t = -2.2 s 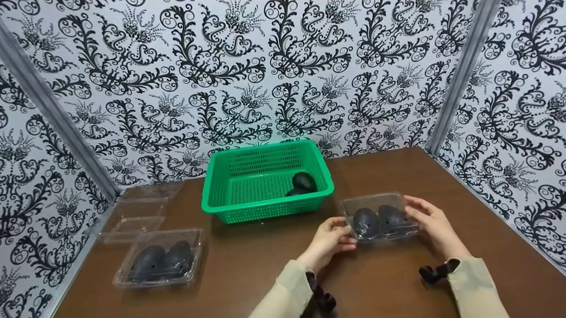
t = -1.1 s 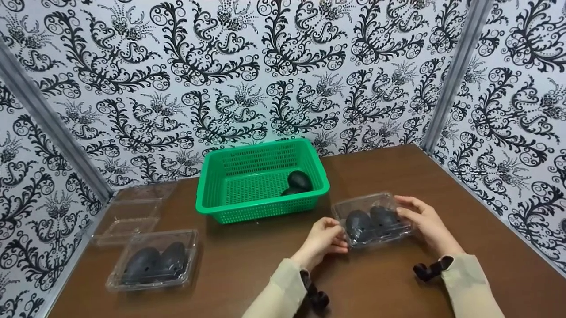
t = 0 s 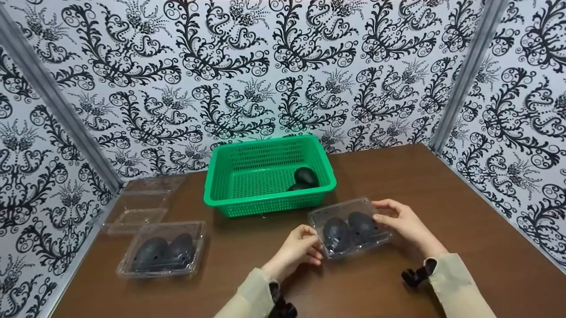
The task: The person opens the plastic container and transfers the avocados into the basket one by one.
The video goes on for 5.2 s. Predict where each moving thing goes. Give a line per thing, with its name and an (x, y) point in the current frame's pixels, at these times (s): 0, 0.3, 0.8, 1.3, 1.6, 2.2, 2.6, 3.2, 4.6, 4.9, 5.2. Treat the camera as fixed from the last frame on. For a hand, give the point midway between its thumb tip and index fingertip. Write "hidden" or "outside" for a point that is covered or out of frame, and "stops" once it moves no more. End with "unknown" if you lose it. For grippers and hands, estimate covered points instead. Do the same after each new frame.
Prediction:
clear plastic clamshell container: (349, 229) (337, 233) (312, 243) (290, 251) (286, 252) stops
dark avocado: (336, 234) (324, 239) (295, 249) (273, 257) (268, 256) stops
dark avocado: (363, 225) (351, 231) (326, 244) (304, 252) (298, 254) stops
left hand: (320, 242) (308, 245) (278, 255) (255, 260) (250, 262) stops
right hand: (375, 214) (365, 219) (342, 232) (321, 241) (309, 241) (267, 274) (267, 271) stops

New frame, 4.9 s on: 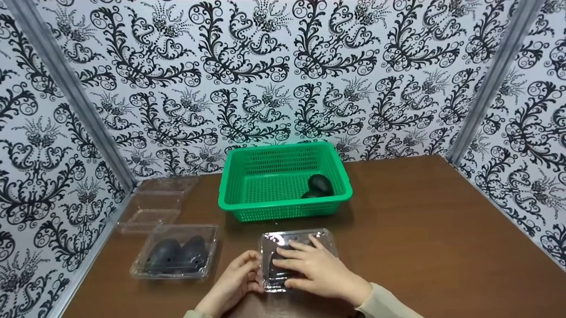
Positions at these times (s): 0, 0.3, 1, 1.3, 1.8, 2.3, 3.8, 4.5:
right hand: (280, 275) (280, 277) (286, 277) (307, 273) (311, 272) (313, 270) (309, 260) (304, 228)

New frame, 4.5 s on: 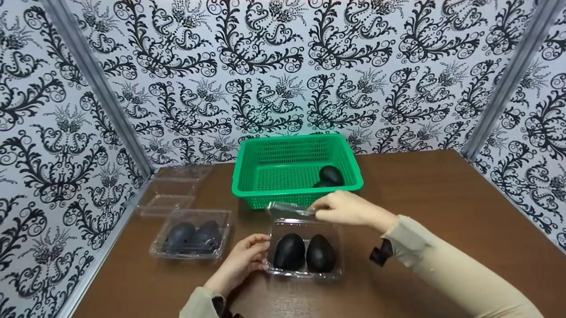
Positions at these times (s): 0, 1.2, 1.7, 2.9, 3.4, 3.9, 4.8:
clear plastic clamshell container: (304, 247) (304, 253) (298, 256) (292, 243) stops
dark avocado: (289, 252) (289, 248) (286, 244) (285, 230) stops
dark avocado: (320, 254) (316, 267) (304, 271) (287, 257) stops
left hand: (272, 245) (276, 268) (266, 256) (263, 230) (263, 231) (266, 239) (266, 238)
right hand: (315, 215) (336, 201) (348, 213) (373, 254) (376, 260) (377, 261) (371, 249)

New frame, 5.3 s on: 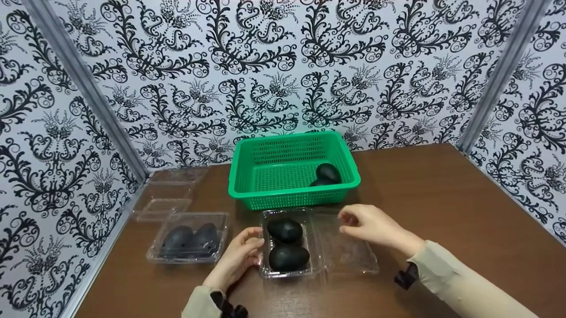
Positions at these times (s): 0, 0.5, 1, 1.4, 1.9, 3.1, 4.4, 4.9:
dark avocado: (286, 230) (286, 230) (286, 230) (285, 230) (286, 232) (285, 230) (292, 224) (296, 219)
right hand: (341, 228) (308, 231) (297, 233) (295, 234) (288, 238) (283, 238) (291, 229) (296, 224)

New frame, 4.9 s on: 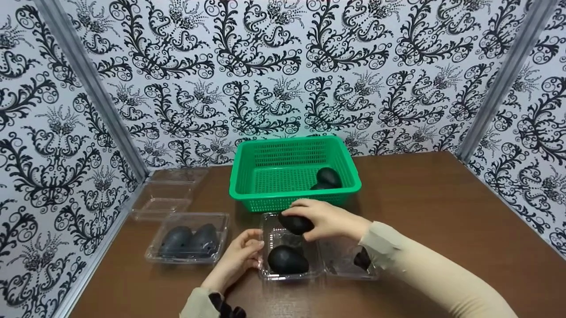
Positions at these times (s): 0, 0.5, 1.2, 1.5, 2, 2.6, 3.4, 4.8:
dark avocado: (296, 222) (300, 217) (304, 210) (306, 207) (306, 197) (308, 188) (298, 178) (301, 172)
right hand: (296, 227) (300, 222) (304, 216) (306, 211) (306, 202) (307, 192) (297, 182) (299, 174)

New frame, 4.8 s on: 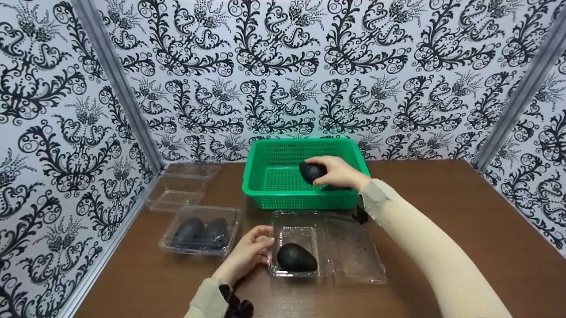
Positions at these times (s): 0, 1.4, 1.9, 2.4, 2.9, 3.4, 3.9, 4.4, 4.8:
dark avocado: (314, 172) (314, 182) (312, 185) stops
right hand: (311, 174) (310, 184) (309, 188) (309, 189) (310, 189) (311, 183) (297, 251) (286, 260) (285, 261)

